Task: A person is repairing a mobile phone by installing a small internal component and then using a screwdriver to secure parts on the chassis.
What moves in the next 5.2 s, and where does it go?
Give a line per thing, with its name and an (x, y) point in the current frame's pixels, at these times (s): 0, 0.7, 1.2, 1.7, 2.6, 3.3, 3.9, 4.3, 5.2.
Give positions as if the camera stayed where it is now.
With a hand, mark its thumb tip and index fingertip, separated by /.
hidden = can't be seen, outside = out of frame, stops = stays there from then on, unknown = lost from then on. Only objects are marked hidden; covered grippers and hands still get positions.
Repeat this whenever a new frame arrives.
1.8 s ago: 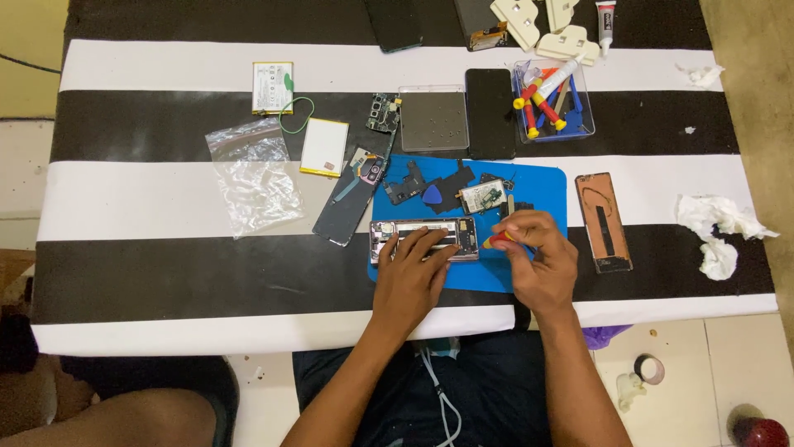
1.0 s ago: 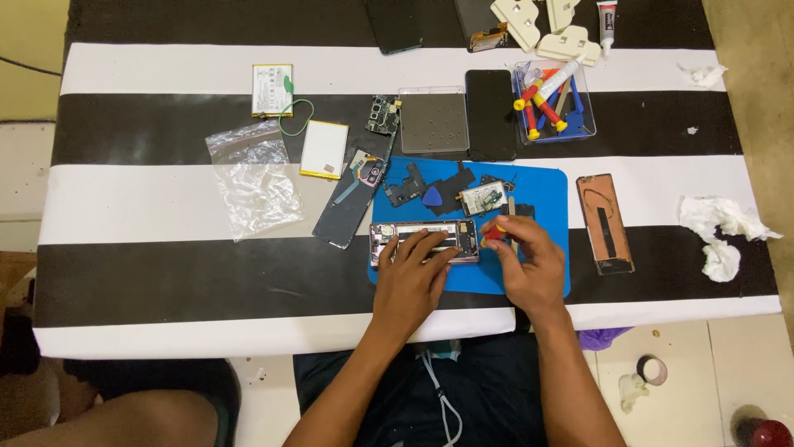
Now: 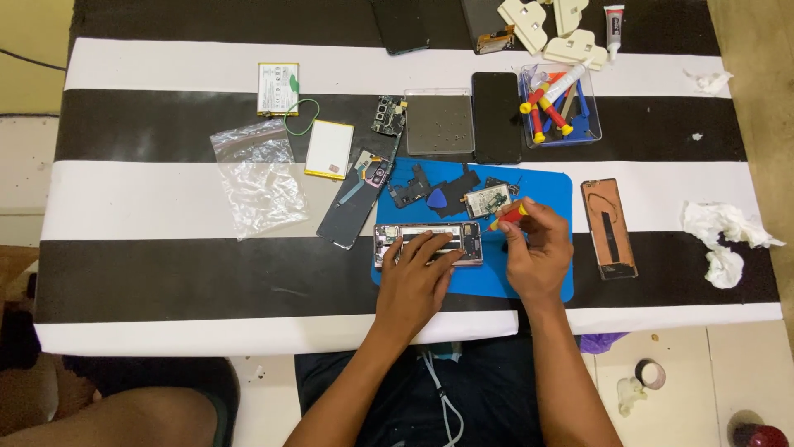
red and yellow screwdriver: (509, 217) (500, 220) (503, 221) (503, 222) (511, 222) (526, 245) (524, 243) (508, 247) (501, 218)
left hand: (450, 269)/(461, 254) (450, 269)/(460, 254) (449, 268)/(462, 254) (449, 268)/(460, 253) (458, 265)/(444, 224) stops
right hand: (507, 222)/(527, 200) (501, 223)/(515, 204) (506, 223)/(514, 209) (507, 222)/(515, 210) (508, 225)/(529, 203) (528, 247)/(566, 243) (525, 245)/(561, 243) (503, 246)/(523, 245) (498, 219)/(512, 206)

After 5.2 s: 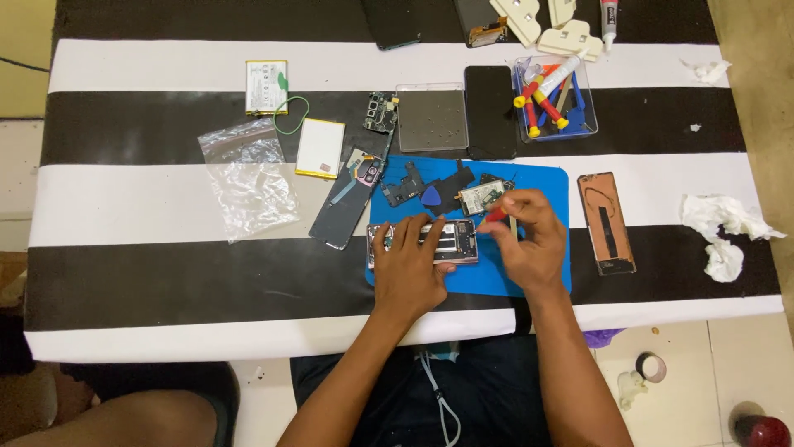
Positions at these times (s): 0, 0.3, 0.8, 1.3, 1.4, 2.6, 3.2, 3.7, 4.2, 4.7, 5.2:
red and yellow screwdriver: (495, 216) (490, 216) (485, 214) (493, 218) (491, 215) (503, 201) (500, 196) (502, 194) (535, 197) (556, 202) (544, 195)
left hand: (458, 262)/(442, 220) (458, 262)/(442, 220) (457, 262)/(442, 219) (458, 262)/(442, 219) (457, 263)/(442, 220) (457, 261)/(442, 219) (457, 260)/(456, 226) (455, 261)/(458, 226) (456, 261)/(455, 223) (457, 262)/(440, 219) (457, 262)/(440, 218)
right hand: (493, 217)/(506, 203) (489, 218)/(497, 207) (481, 223)/(497, 206) (490, 221)/(507, 209) (502, 215)/(504, 208) (502, 208)/(528, 185) (499, 207)/(524, 186) (504, 205)/(528, 185) (538, 202)/(585, 171) (553, 187)/(576, 168) (510, 237)/(519, 233)

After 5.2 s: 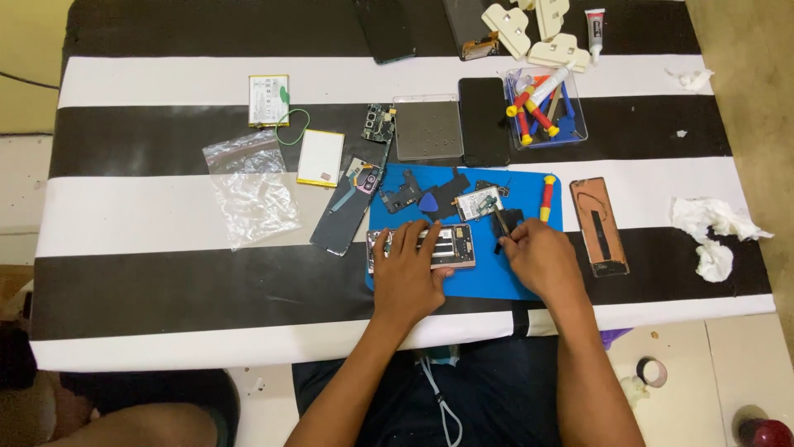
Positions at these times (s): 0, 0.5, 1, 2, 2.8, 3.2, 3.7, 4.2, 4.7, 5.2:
red and yellow screwdriver: (547, 201) (547, 201) (547, 201) (547, 201) (528, 196) (524, 194) (486, 216) (472, 224) (465, 231) (451, 232)
metal tweezers: (501, 225) (515, 211) (508, 219) (483, 220) (505, 220) stops
small black cover plate: (507, 221) (479, 200) stops
left hand: (455, 266)/(437, 224) (453, 269)/(439, 222) (451, 269)/(427, 219) (429, 271)/(412, 229) (430, 272)/(413, 229) (429, 271)/(412, 229) (432, 267)/(407, 223) (428, 257)/(408, 214) (428, 257)/(397, 212) (427, 258)/(394, 210)
right hand: (506, 241)/(515, 237) (510, 224)/(517, 205) (502, 228)/(514, 215) (476, 233)/(486, 211) (521, 208)/(544, 199) (520, 210)/(534, 203) (485, 228)/(535, 194) (474, 233)/(509, 205) (467, 240)/(488, 217) (458, 232)/(472, 213)

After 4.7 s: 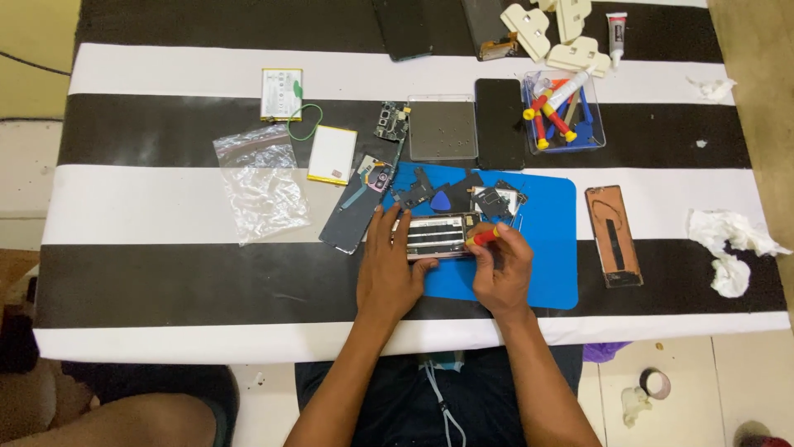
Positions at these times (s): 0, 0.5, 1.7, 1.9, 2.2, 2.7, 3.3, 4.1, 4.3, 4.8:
red and yellow screwdriver: (484, 237) (473, 236) (471, 237) (461, 242) (463, 242) (482, 231) (475, 235) (471, 237) (465, 243) (474, 236)
left hand: (437, 260)/(408, 213) (436, 260)/(405, 210) (348, 193)/(348, 178) (347, 194)/(348, 180) (346, 195)/(347, 181) (343, 193)/(346, 181) stops
right hand: (478, 244)/(502, 221) (470, 236)/(486, 217) (471, 234)/(474, 227) (449, 238)/(458, 228) (460, 234)/(460, 232) (478, 232)/(490, 226) (476, 238)/(482, 229) (460, 237)/(475, 232) (457, 239)/(462, 234) (457, 238)/(488, 226)

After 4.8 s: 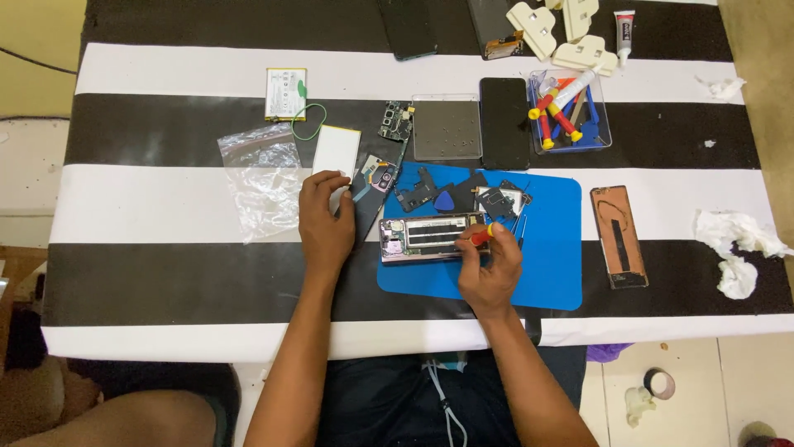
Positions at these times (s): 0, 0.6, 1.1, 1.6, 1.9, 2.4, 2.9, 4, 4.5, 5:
left hand: (343, 193)/(348, 183) (344, 193)/(349, 184) (343, 194)/(348, 185) (345, 194)/(349, 185) (344, 195)/(348, 185) (345, 195)/(349, 185) (344, 195)/(349, 186) (328, 196)/(335, 182) outside unknown
right hand: (462, 239)/(493, 227) (458, 241)/(481, 219) (470, 238)/(477, 228) (475, 239)/(493, 227) (473, 240)/(489, 226) (469, 240)/(485, 226) (477, 234)/(487, 227) (467, 240)/(478, 226) (474, 232)/(481, 227) (488, 232)/(498, 229)

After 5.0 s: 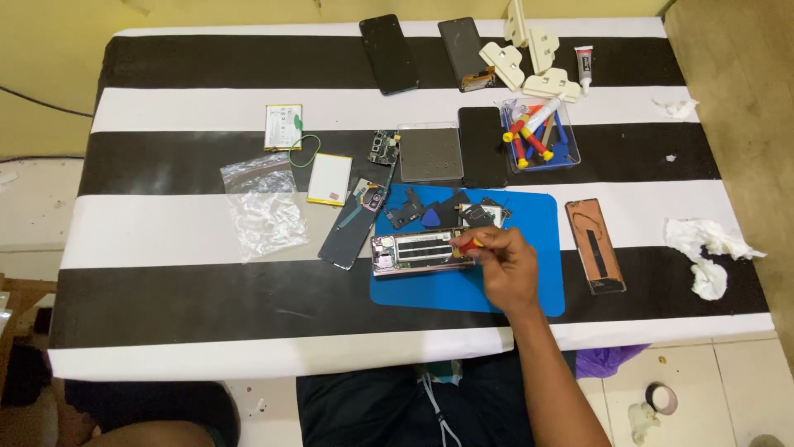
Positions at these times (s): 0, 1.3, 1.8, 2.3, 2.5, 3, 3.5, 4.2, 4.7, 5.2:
red and yellow screwdriver: (468, 246) (462, 244) (491, 232) (525, 228) (514, 222) stops
metal tweezers: (498, 241) (498, 241) (498, 241) (498, 241) (492, 251) (497, 236) (482, 227) (479, 223) (474, 225) (467, 232)
right hand: (469, 243)/(477, 240) (464, 244)/(467, 240) (489, 235)/(501, 221) (514, 231)/(522, 240) (482, 246)/(497, 252) (496, 243)/(503, 245) (480, 240)/(481, 236) (477, 239)/(478, 233) (476, 239)/(476, 233) (475, 241)/(479, 238)

